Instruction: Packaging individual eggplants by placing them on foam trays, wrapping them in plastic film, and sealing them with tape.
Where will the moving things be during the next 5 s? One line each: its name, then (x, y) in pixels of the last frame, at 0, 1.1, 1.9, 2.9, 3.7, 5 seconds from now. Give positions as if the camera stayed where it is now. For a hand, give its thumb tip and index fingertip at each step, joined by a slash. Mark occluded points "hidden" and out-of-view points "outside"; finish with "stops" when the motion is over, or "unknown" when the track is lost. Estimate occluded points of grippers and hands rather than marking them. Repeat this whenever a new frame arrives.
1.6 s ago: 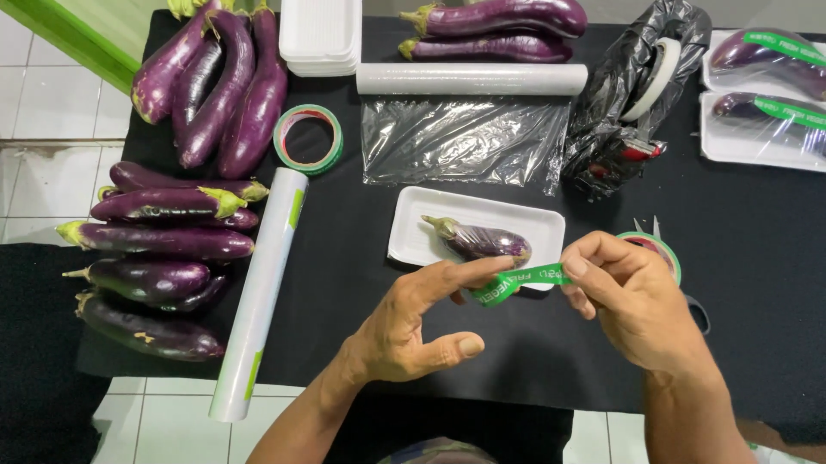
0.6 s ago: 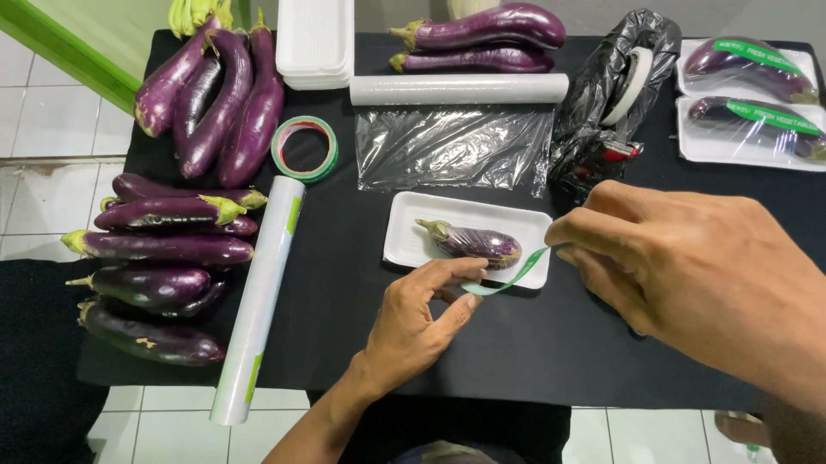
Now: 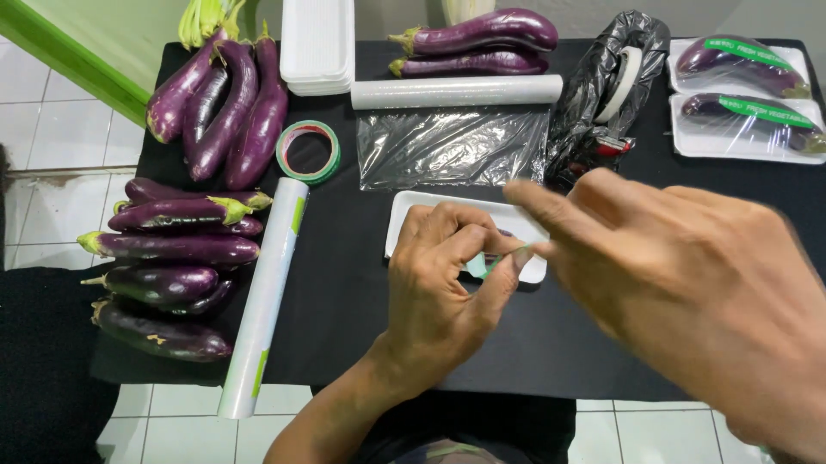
green printed tape strip: (497, 260) (458, 227) (475, 234) (476, 234) (476, 234) outside
wrapped foam tray with eggplant: (465, 226) (465, 226) (465, 226) (465, 226) (465, 226) (822, 74)
left hand: (530, 248)/(510, 258) (420, 213)/(415, 210) (420, 219)/(426, 229) (400, 228)/(401, 212) (467, 283)/(432, 225) (448, 227)/(455, 214)
right hand: (549, 239)/(522, 196) (504, 256)/(494, 260) (529, 236)/(532, 265) (569, 232)/(570, 231) (502, 286)/(537, 237) outside

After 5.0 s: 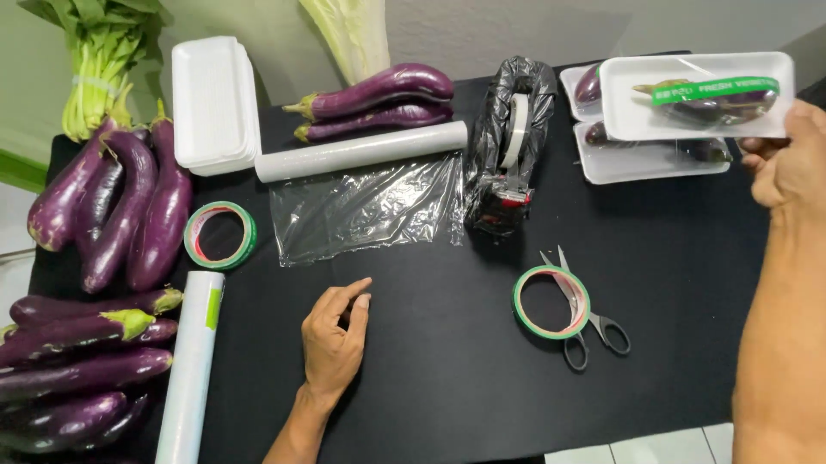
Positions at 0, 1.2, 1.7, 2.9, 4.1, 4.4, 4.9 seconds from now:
green printed tape strip: (714, 89) (666, 87) (666, 87) (666, 87) (666, 87) (666, 87) hidden
wrapped foam tray with eggplant: (697, 97) (629, 100) stops
plastic film roll: (361, 152) (361, 152) (361, 152) (361, 152) (361, 154) (355, 162) (377, 240)
green tape roll: (551, 303) (551, 303) (551, 303) (551, 302) (606, 277) stops
left hand: (364, 298)/(370, 282) (365, 297)/(374, 283) (366, 300)/(375, 288) (366, 303)/(374, 289) (281, 248)/(278, 254) (255, 243)/(248, 233) (205, 159)/(203, 142)
right hand: (789, 120)/(783, 103) (741, 126)/(716, 114) (468, 297)/(463, 292) (520, 330)/(566, 266) (467, 230)/(471, 238) (478, 213)/(491, 204) (522, 123)/(541, 112)

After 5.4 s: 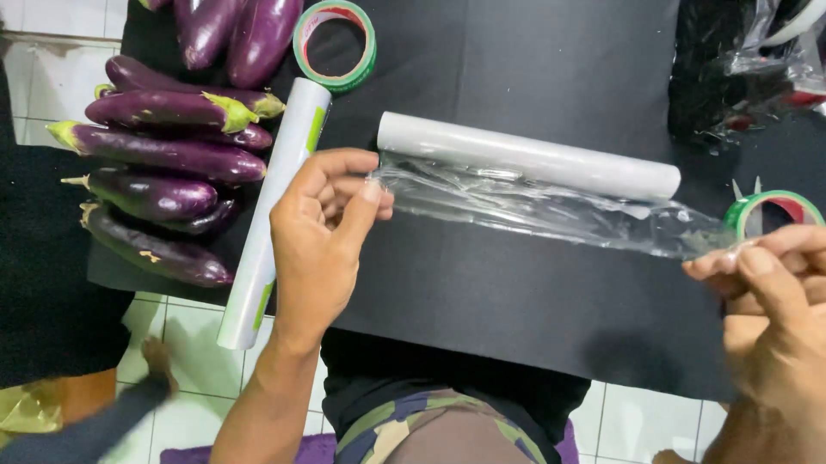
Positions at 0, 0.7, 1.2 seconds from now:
plastic film roll: (529, 156) (519, 227) (513, 250)
left hand: (371, 186)/(375, 166) (372, 319)/(373, 299) (366, 331)/(371, 319)
right hand: (748, 247)/(765, 244) (613, 358)/(623, 355) (600, 379)/(612, 369)

